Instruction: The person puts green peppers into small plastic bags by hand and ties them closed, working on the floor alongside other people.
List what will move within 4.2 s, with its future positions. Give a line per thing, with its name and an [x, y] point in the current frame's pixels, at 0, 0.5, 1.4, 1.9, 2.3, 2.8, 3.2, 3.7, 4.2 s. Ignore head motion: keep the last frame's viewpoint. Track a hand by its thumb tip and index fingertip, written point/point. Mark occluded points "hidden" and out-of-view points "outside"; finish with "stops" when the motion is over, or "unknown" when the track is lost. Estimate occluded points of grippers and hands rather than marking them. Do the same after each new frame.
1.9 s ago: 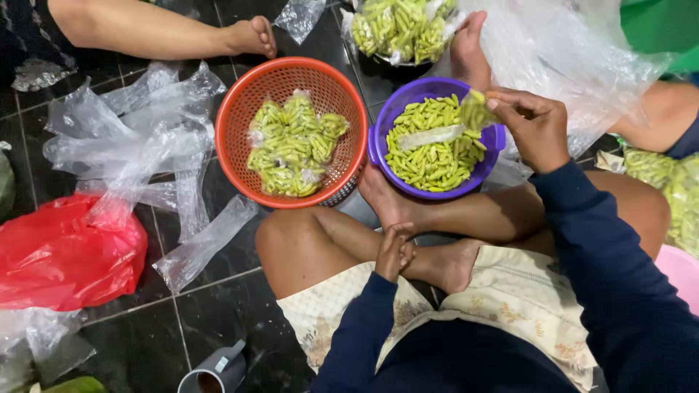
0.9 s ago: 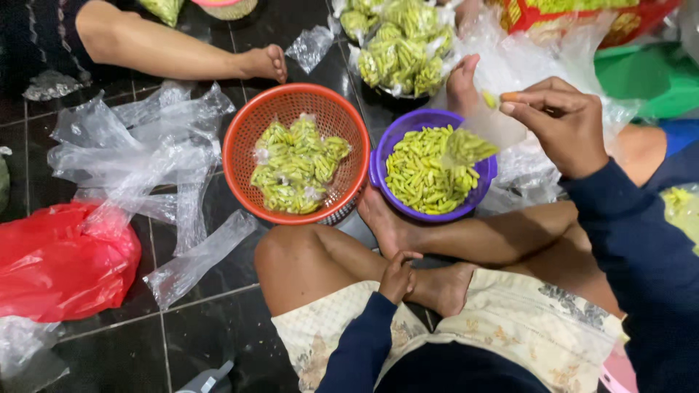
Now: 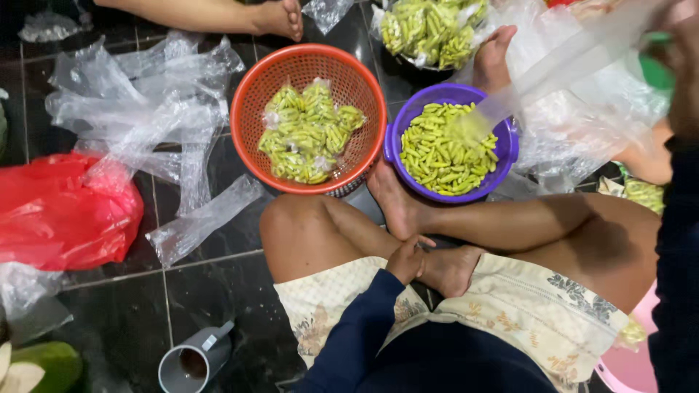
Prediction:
small plastic bag of green peppers: [303, 167] [303, 167] [315, 168] [341, 154] [467, 255] [435, 241] [418, 244] [421, 243] [433, 249]
left hand: [420, 249]/[433, 245] [427, 254]/[437, 250] [437, 256]/[441, 251] [438, 255]/[447, 253] [435, 253]/[442, 247] [437, 255]/[435, 237] [440, 256]/[444, 256] [439, 259]/[433, 264] [407, 246]/[411, 254]

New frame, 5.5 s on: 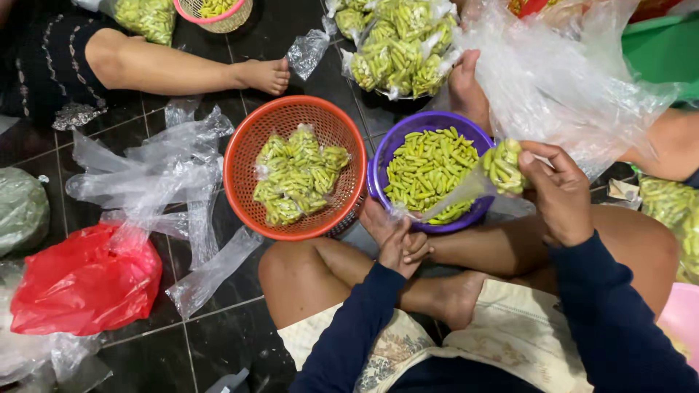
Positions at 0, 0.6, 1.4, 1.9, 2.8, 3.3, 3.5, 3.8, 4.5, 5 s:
small plastic bag of green peppers: [500, 170] [457, 160] hidden hidden hidden hidden hidden hidden hidden hidden
small plastic bag of green peppers: [335, 158] [335, 158] [335, 158] [335, 158] [338, 172] [445, 248] [445, 259] [438, 265] [428, 261] [444, 270]
left hand: [407, 219]/[420, 219] [404, 214]/[433, 206] [402, 225]/[432, 219] [406, 226]/[429, 219] [426, 232]/[439, 221] [404, 241]/[436, 236] [423, 253]/[441, 239] [433, 263]/[441, 239] [435, 259]/[437, 242] [439, 267]/[444, 256]
right hand: [524, 157]/[520, 149] [478, 138]/[481, 140] unknown

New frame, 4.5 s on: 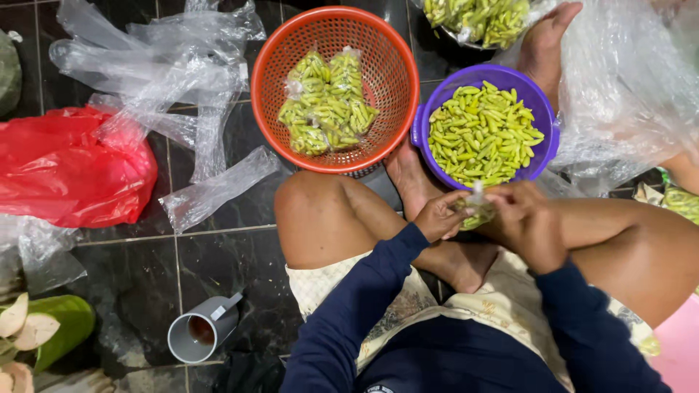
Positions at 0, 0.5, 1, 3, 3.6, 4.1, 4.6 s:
small plastic bag of green peppers: [474, 211] [489, 222] [498, 219] [545, 114] hidden hidden hidden
left hand: [474, 212]/[477, 197] [475, 221]/[480, 213] [469, 209]/[482, 211] [454, 232]/[460, 226] [451, 236]/[456, 229] [453, 240]/[458, 236] [462, 233]/[461, 234]
right hand: [492, 199]/[490, 193] [595, 154]/[597, 156] [501, 239]/[501, 209] [654, 35]/[662, 38] unknown

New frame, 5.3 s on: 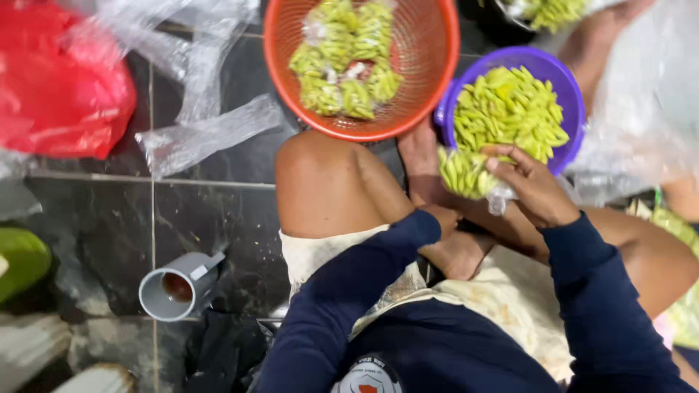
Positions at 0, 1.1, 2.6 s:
small plastic bag of green peppers: [470, 175] [471, 224] [536, 156]
left hand: [460, 224]/[451, 225] [470, 215]/[473, 211] [461, 199]/[468, 181]
right hand: [489, 160]/[485, 145] [483, 206]/[480, 184] [564, 160]/[572, 155]

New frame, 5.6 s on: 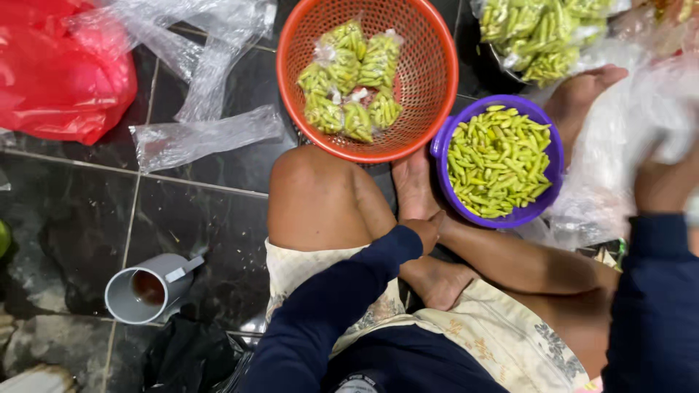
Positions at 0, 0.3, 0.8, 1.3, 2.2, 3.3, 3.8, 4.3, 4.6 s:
small plastic bag of green peppers: [383, 109] [388, 114] [422, 122] [475, 267] [435, 264] [461, 293] [541, 262] [530, 208] [524, 205]
left hand: [439, 237]/[443, 210] [439, 247]/[442, 239] [446, 250]/[454, 234] [443, 249]/[443, 230] [454, 257]/[455, 253] [474, 273]/[450, 281] [461, 233]/[477, 233] [435, 240]/[441, 220] [430, 241]/[436, 225]

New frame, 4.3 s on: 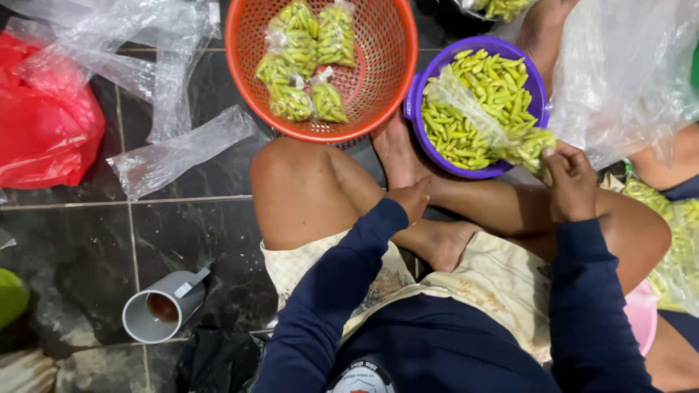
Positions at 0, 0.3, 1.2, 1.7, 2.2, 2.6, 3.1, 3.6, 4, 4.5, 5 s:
small plastic bag of green peppers: [328, 100] [328, 100] [328, 100] [328, 100] [328, 100] [328, 104] [341, 116] [410, 149] [453, 237] [440, 228] [434, 248]
left hand: [428, 198]/[431, 177] [423, 200]/[427, 183] [429, 199]/[433, 186] [427, 202]/[430, 190] [427, 204]/[428, 192] [430, 199]/[425, 183] [424, 180]/[403, 146] [436, 211]/[435, 185] [428, 211]/[435, 194] [432, 228]/[450, 206] [443, 246]/[450, 247]

